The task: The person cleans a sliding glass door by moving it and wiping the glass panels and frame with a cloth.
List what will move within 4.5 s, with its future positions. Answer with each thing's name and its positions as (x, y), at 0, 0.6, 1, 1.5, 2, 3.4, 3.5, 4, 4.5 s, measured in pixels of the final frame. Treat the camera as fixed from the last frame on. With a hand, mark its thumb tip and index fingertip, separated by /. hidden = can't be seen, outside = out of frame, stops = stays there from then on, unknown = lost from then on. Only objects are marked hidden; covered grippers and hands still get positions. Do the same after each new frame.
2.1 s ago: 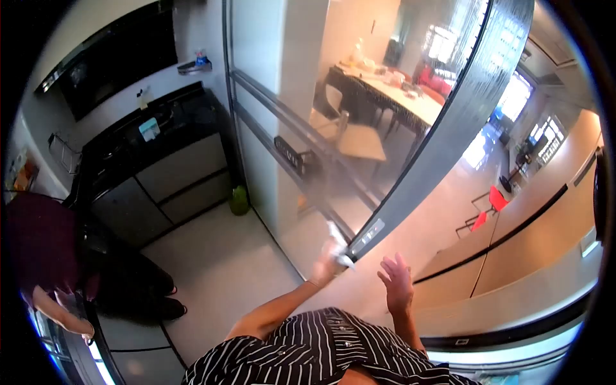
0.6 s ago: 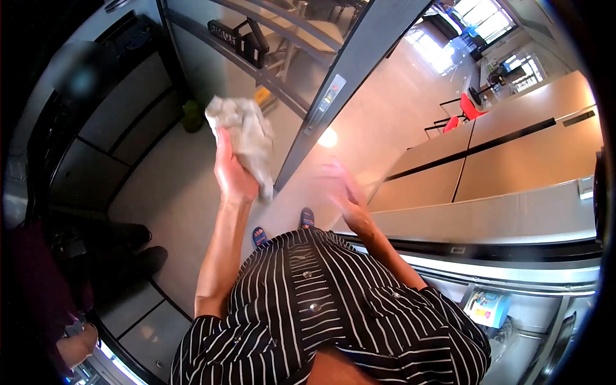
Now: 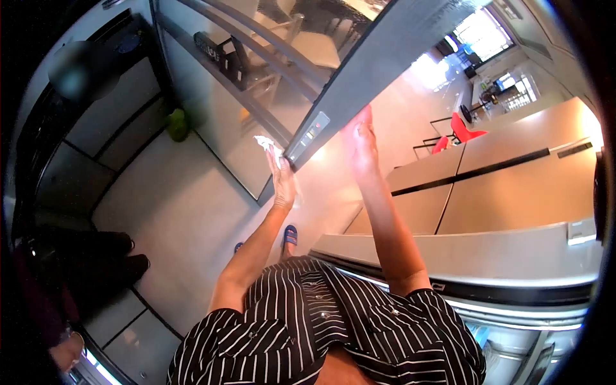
white cleaning cloth: (273, 154) (278, 182) (199, 178) (184, 151) (249, 95) (273, 174) (261, 202) (236, 32) (274, 220)
left hand: (282, 157)/(270, 145) (247, 163)/(270, 148) (163, 178)/(186, 150) (143, 144)/(169, 116) (267, 104)/(244, 88) (285, 202)/(270, 162) (319, 222)/(296, 171) (210, 169)/(218, 160) (159, 152)/(167, 147)
right hand: (364, 122)/(360, 87) (369, 128)/(345, 103) (336, 178)/(329, 161) (345, 119)/(373, 83) (332, 113)/(340, 83) (296, 203)/(278, 179) (299, 196)/(278, 177) (224, 78)/(215, 47) (280, 213)/(279, 210)

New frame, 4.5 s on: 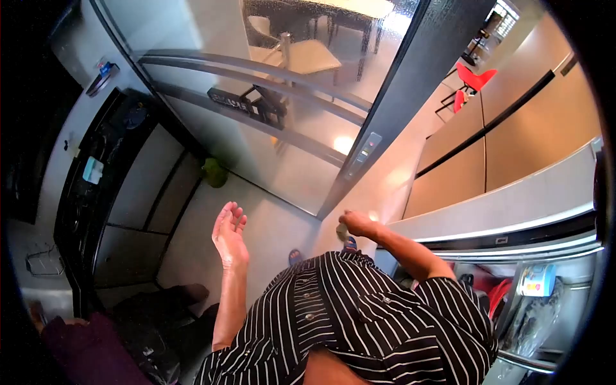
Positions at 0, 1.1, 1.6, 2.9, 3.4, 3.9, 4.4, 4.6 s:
white cleaning cloth: (344, 231) (370, 135) (435, 16) (512, 73) (437, 68) (318, 117) outside (281, 100)
sliding glass door with dark frame: (269, 87) (269, 87) (269, 87) (328, 68) stops
left hand: (227, 212)/(231, 204) (359, 158)/(354, 145) (370, 157)/(365, 148) (293, 238)/(288, 230) (301, 281)/(294, 275) (241, 264)/(237, 258) (229, 247)/(224, 242) (227, 238)/(224, 234)
right hand: (347, 223)/(345, 220) (383, 141)/(408, 109) (423, 46)/(453, 18) (504, 73)/(508, 64) (409, 49)/(413, 21) (302, 102)/(304, 96) outside (262, 90)/(257, 82)

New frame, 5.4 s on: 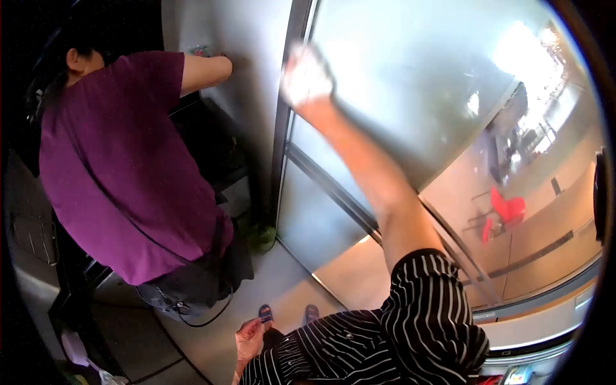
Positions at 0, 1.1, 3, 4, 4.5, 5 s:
white cleaning cloth: (306, 75) (440, 277) (324, 249) (420, 310) (416, 336) (516, 310)
sliding glass door with dark frame: (428, 188) (428, 188) (428, 188) (428, 188) (428, 188) (435, 240)
left hand: (261, 328)/(259, 321) (311, 342)/(309, 337) outside outside (308, 366)/(306, 362) (377, 352)/(374, 344)
right hand: (292, 69)/(298, 53) (423, 284)/(421, 271) (319, 244)/(315, 241) (410, 309)/(408, 306) (432, 325)/(430, 315) (529, 308)/(533, 298)

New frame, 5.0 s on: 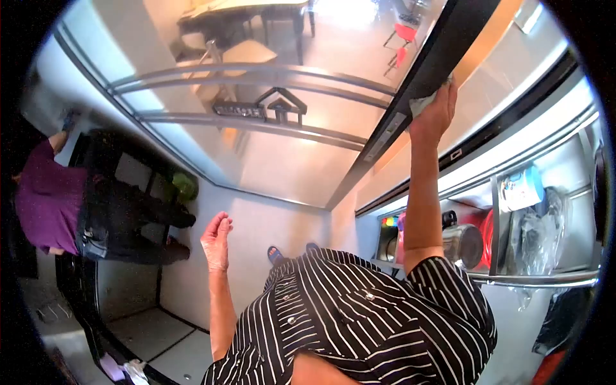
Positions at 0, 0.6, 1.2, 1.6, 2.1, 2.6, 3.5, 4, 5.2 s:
white cleaning cloth: (425, 101) (401, 100) (344, 52) (276, 37) (227, 27) (202, 19) hidden hidden hidden
sliding glass door with dark frame: (265, 87) (207, 85) (177, 59) (143, 27) outside (100, 12) (67, 35) (65, 61) hidden
left hand: (225, 224)/(224, 216) (188, 231)/(187, 225) (244, 86)/(222, 56) (257, 41)/(212, 10) outside/(198, 1) (204, 15)/(156, 36) (210, 19)/(174, 23) (267, 32)/(238, 52) (407, 26)/(472, 32)
right hand: (450, 87)/(451, 74) (411, 59)/(422, 52) (312, 49)/(324, 26) (248, 53)/(259, 29) (239, 43)/(224, 20) (222, 23)/(196, 15) unknown

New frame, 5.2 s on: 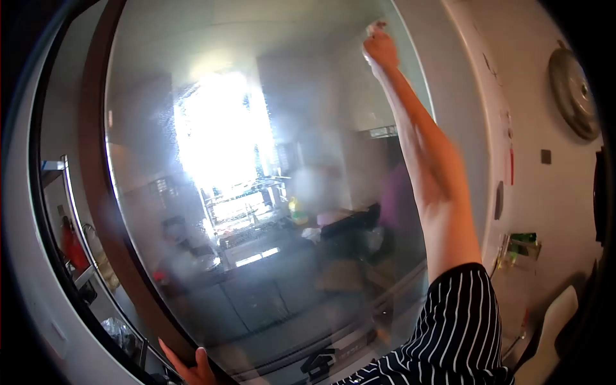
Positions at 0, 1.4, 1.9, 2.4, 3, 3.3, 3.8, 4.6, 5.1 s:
white cleaning cloth: (375, 38) (373, 6) hidden hidden (409, 91) (300, 315) (388, 284) (306, 373) (363, 319)
sliding glass door with dark frame: (265, 221) (248, 206) (274, 220) (299, 233) (299, 233) (299, 233) (299, 233) (299, 233) (314, 316)
left hand: (196, 350)/(160, 338) (178, 359)/(146, 348) unknown
right hand: (364, 33)/(366, 27) outside unknown

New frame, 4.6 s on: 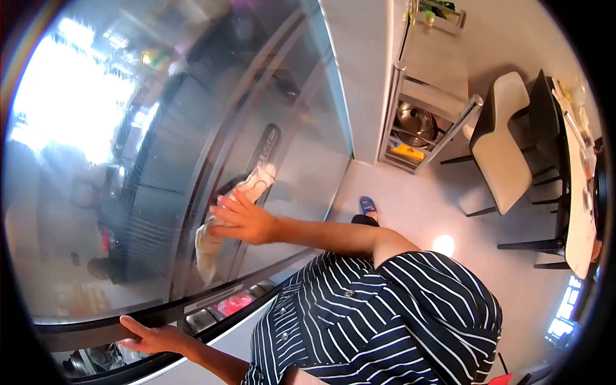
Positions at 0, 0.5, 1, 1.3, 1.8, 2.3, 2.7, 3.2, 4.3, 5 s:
white cleaning cloth: (231, 214) (241, 101) (211, 140) (234, 36) (205, 209) (307, 113) (231, 171) (131, 182) (223, 221) (280, 272)
sliding glass door with dark frame: (197, 159) (182, 141) (184, 113) (175, 128) (166, 140) stops
left hand: (122, 317)/(114, 325) (126, 269)/(122, 253) (142, 235)/(120, 215) (149, 235)/(132, 202) (116, 255)/(123, 201) (112, 233)/(134, 192) (145, 240)/(167, 196) (159, 227)/(161, 178) (200, 211)/(240, 200) (284, 285)/(273, 294)
right hand: (232, 219)/(218, 209) (232, 124)/(225, 100) (204, 166)/(190, 144) (229, 66)/(223, 49) (202, 224)/(183, 207) (295, 109)/(301, 95) (227, 205)/(224, 193) (143, 202)/(118, 195) (231, 338)/(271, 371) (302, 337)/(314, 288)

